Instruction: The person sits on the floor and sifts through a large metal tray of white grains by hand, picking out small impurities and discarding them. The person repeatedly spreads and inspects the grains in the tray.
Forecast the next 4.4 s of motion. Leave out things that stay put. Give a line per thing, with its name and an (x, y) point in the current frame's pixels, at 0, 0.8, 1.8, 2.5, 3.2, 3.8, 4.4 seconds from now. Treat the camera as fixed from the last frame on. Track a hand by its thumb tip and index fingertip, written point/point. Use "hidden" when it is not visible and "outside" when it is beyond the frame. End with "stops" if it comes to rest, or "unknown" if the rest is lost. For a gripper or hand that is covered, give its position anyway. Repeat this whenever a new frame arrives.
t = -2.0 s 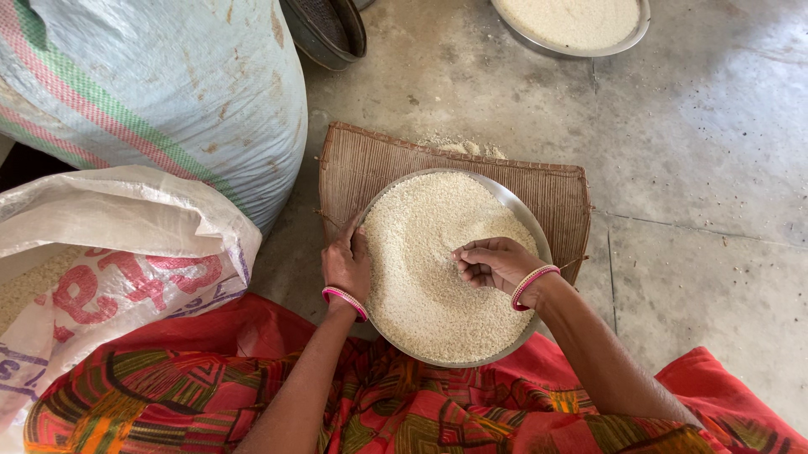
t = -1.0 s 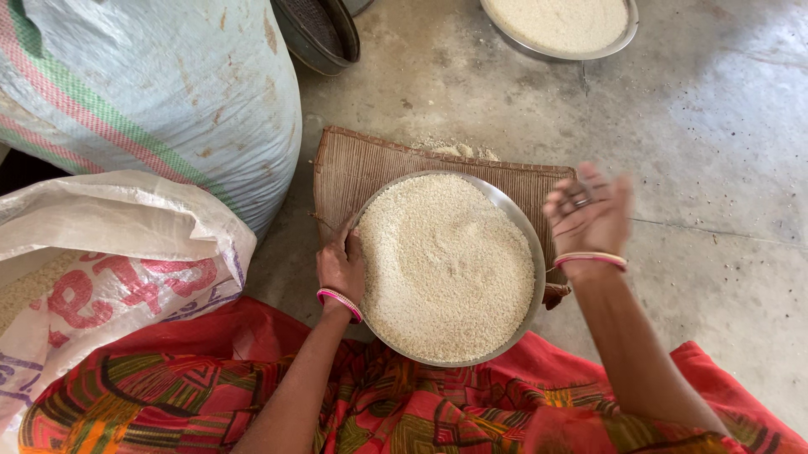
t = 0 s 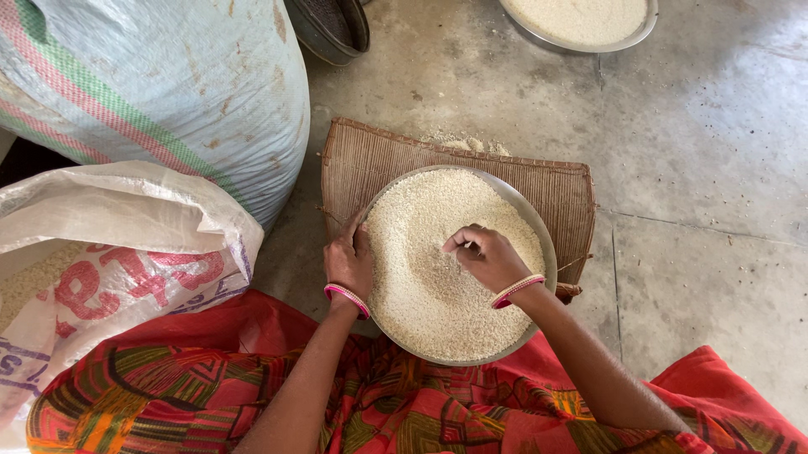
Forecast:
right hand: (456, 250)/(450, 255) (443, 276)/(441, 274) (449, 266)/(445, 267) (645, 215)/(652, 244) (465, 195)/(458, 187) (417, 247)/(411, 236) (519, 225)/(510, 229)

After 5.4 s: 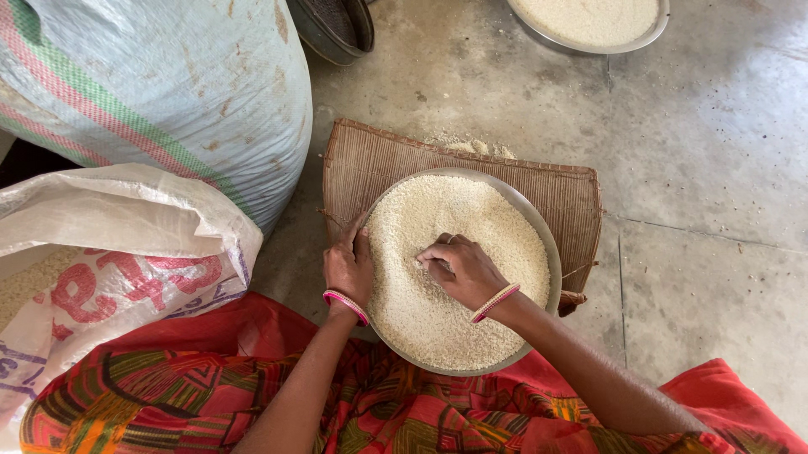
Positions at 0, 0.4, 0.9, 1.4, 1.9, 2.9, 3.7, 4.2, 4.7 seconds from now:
right hand: (426, 264)/(419, 261) (425, 258)/(425, 265) (433, 248)/(424, 258) (439, 246)/(423, 256) (442, 243)/(424, 251) (449, 313)/(443, 313) (446, 233)/(439, 230) (372, 240)/(372, 233) (482, 238)/(476, 232)

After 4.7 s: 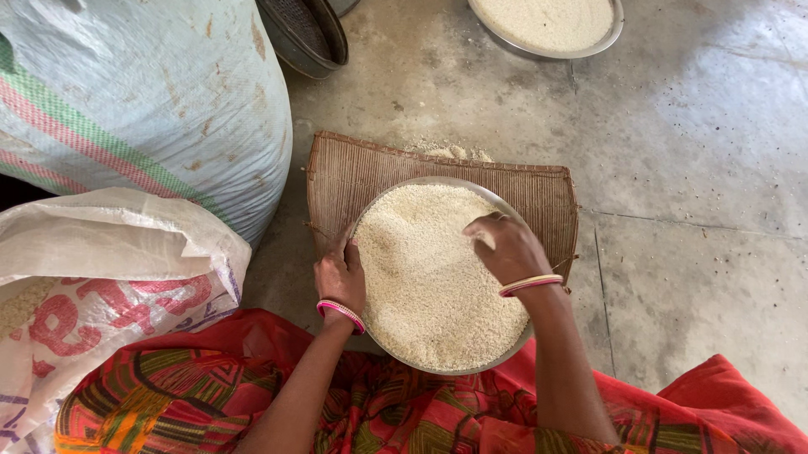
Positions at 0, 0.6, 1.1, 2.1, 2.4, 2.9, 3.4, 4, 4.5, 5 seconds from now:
right hand: (475, 243)/(468, 237) (409, 212)/(406, 208) (383, 270)/(386, 256) (461, 246)/(474, 238) (483, 253)/(492, 239) (477, 332)/(503, 294) (482, 266)/(475, 249) (436, 340)/(451, 351) (452, 274)/(449, 266) (372, 321)/(375, 297)

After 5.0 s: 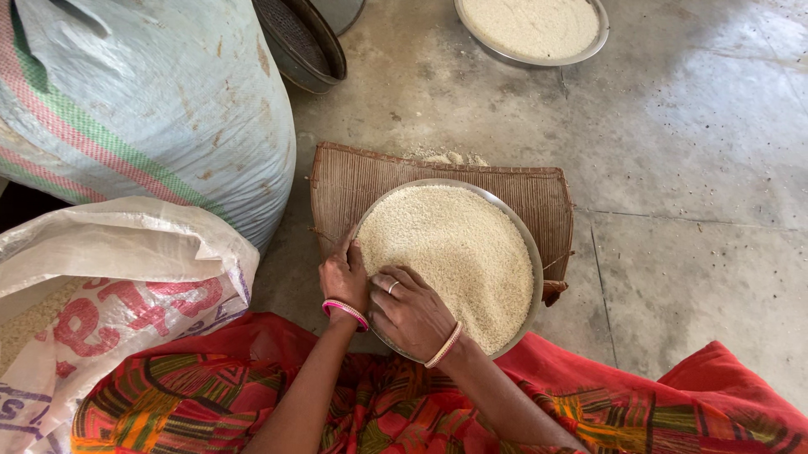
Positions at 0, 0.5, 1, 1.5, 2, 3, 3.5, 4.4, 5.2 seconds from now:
right hand: (371, 315)/(373, 292) (378, 310)/(378, 299) (473, 250)/(475, 245) (464, 252)/(466, 245) (462, 253)/(464, 248) (469, 248)/(461, 250) (471, 244)/(458, 248) (500, 255)/(482, 250) (413, 337)/(387, 328)

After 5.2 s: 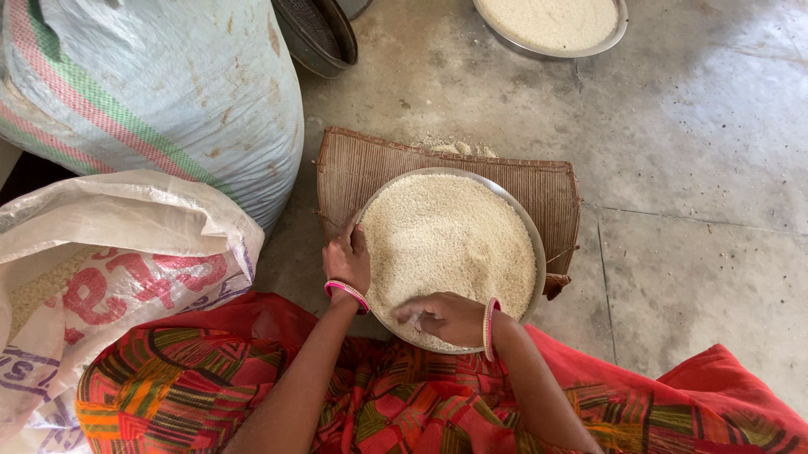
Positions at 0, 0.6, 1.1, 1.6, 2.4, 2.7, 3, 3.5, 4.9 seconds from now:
right hand: (415, 319)/(390, 310) (509, 236)/(514, 228) (480, 258)/(493, 262) (490, 253)/(492, 256) (490, 268)/(491, 264) (475, 273)/(478, 267) (476, 271)/(477, 265) (624, 214)/(607, 211) (464, 301)/(488, 284)

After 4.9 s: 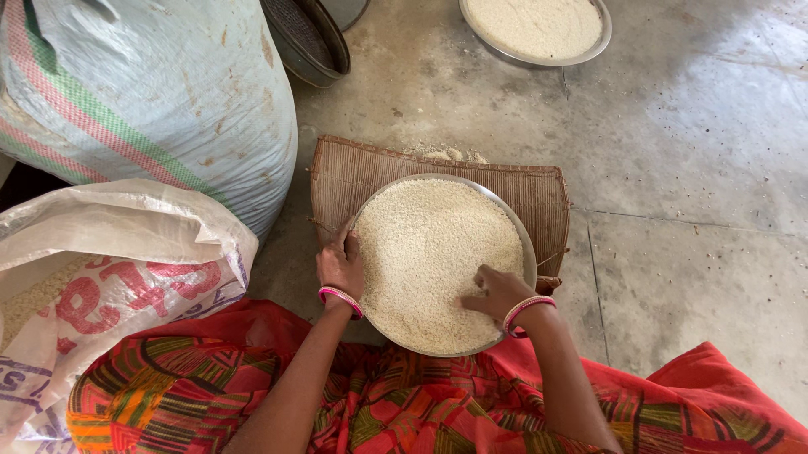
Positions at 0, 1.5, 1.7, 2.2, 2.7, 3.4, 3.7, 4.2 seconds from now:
right hand: (458, 304)/(481, 287) (459, 244)/(460, 242) (427, 234)/(422, 228) (405, 239)/(401, 231) (403, 241)/(400, 236) (418, 235)/(418, 232) (426, 240)/(425, 234) (437, 231)/(431, 235)

